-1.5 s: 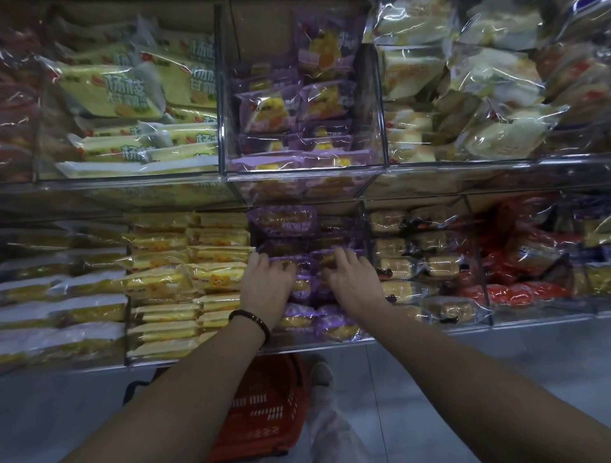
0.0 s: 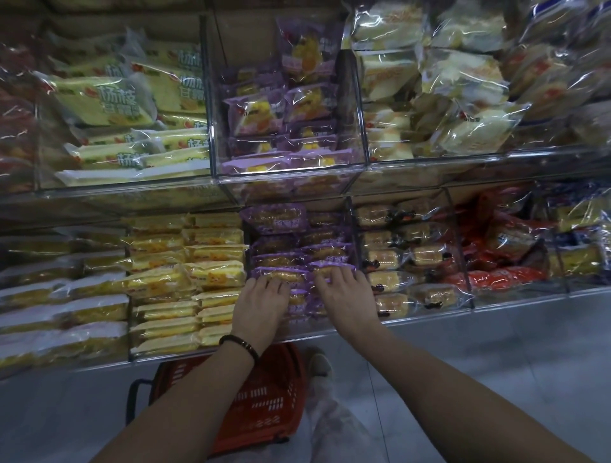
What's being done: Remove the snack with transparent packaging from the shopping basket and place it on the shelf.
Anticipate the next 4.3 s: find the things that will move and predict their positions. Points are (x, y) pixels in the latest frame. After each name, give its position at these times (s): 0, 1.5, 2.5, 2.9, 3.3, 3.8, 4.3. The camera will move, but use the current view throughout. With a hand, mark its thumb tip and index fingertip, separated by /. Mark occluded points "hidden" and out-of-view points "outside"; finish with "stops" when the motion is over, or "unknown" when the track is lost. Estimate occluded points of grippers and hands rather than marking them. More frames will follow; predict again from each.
purple-edged clear snack packet: (276, 219) (282, 218) (286, 303) (291, 316) (291, 315) (297, 313) (297, 313)
left hand: (273, 302)/(280, 292) (248, 291)/(240, 275) (274, 337)/(282, 314) (279, 325)/(278, 325) (279, 318)/(280, 318) (311, 316)/(293, 270) (310, 317)/(293, 270)
right hand: (338, 306)/(332, 285) (300, 220)/(302, 207) (301, 327)/(300, 303) (309, 325)/(300, 324) (307, 320)/(300, 319) (304, 316)/(322, 276) (320, 315)/(318, 273)

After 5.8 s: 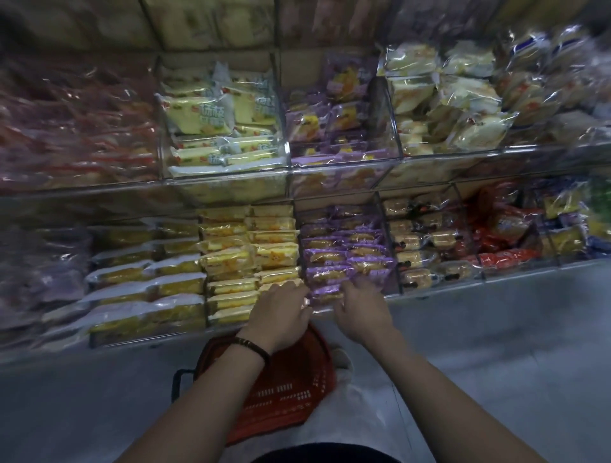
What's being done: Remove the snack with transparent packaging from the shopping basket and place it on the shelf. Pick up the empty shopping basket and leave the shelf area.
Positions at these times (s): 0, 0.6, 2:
left hand: (311, 304)/(311, 294) (181, 391)/(183, 380) (224, 362)/(223, 336)
right hand: (338, 300)/(346, 293) (223, 373)/(236, 358) (243, 425)/(244, 433)

